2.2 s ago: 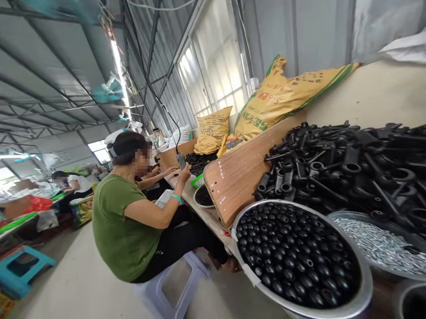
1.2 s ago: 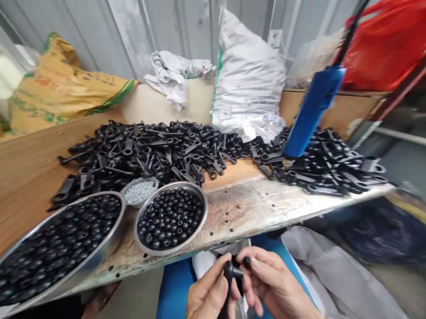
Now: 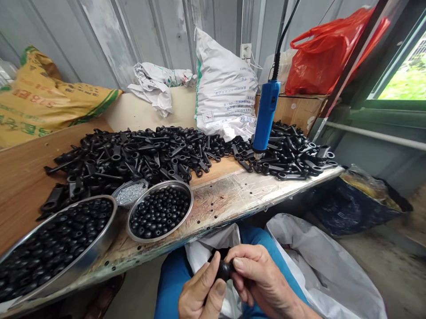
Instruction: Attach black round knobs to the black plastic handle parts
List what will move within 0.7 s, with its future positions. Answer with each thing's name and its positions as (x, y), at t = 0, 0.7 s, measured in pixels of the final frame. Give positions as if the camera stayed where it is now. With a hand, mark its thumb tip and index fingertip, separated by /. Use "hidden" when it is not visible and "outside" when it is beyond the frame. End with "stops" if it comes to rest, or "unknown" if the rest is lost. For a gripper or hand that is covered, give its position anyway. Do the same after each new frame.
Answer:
black plastic handle: (220, 273) (228, 202)
left hand: (222, 281)/(217, 257) (228, 200)/(234, 205)
right hand: (232, 260)/(225, 268) (234, 188)/(235, 198)

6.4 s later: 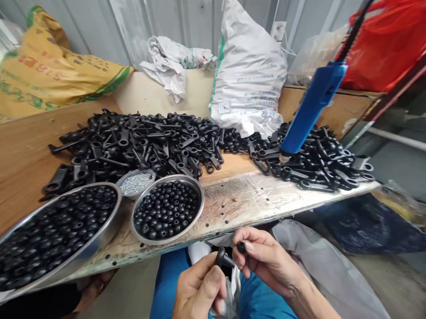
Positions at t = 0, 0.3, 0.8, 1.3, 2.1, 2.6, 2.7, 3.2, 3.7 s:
black plastic handle: (222, 264) (242, 262) (234, 269) (226, 275) (236, 213) (244, 209) (247, 209) (257, 227) (298, 200)
black round knob: (241, 247) (258, 260) (255, 263) (242, 267) hidden hidden hidden (257, 203) (303, 181)
left hand: (219, 264)/(227, 287) (242, 265)/(240, 251) unknown
right hand: (245, 247)/(236, 247) (263, 264)/(252, 257) (258, 257)/(244, 260) (247, 258)/(235, 266) (253, 203)/(250, 216) (249, 203)/(245, 209) (249, 203)/(247, 207) (263, 242)/(253, 220) (301, 210)/(293, 194)

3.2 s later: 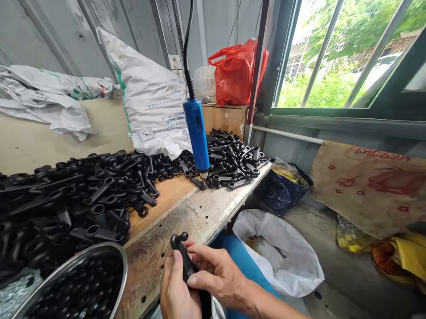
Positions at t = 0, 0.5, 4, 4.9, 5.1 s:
black plastic handle: (188, 268) (220, 209) hidden hidden hidden
black round knob: (184, 237) (219, 190) hidden hidden hidden
left hand: (175, 249)/(185, 243) (168, 257)/(161, 246) outside outside outside
right hand: (190, 289)/(183, 262) (224, 219)/(217, 205) outside outside outside

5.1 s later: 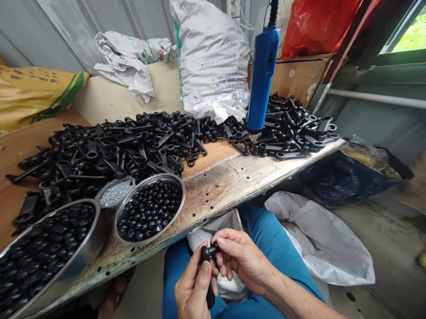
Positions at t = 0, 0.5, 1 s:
left hand: (210, 261)/(204, 246) (204, 264)/(199, 247) (206, 271)/(196, 251)
right hand: (218, 238)/(215, 247) (217, 245)/(210, 253) (211, 245)/(206, 252)

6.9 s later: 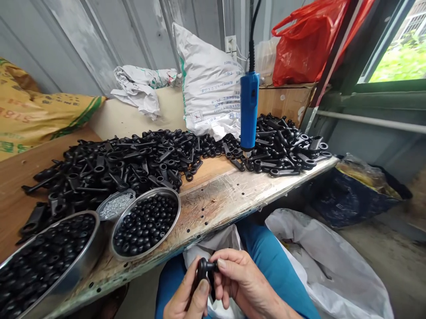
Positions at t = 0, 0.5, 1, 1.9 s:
black plastic handle: hidden (197, 279) (207, 227) (210, 207)
black round knob: (217, 266) (209, 267) (216, 219) hidden
right hand: (218, 261)/(210, 263) (210, 261)/(206, 271) (215, 212)/(216, 221) (217, 189)/(213, 192)

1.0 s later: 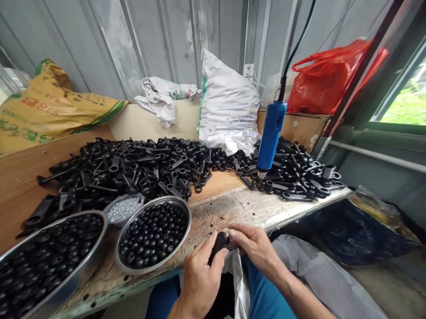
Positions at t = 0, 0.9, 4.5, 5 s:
black plastic handle: (218, 246) (221, 225) hidden hidden
left hand: (220, 251)/(219, 233) (224, 225)/(223, 217) unknown
right hand: (229, 231)/(228, 241) (230, 206)/(224, 208) (157, 213)/(153, 216) (161, 204)/(157, 201)

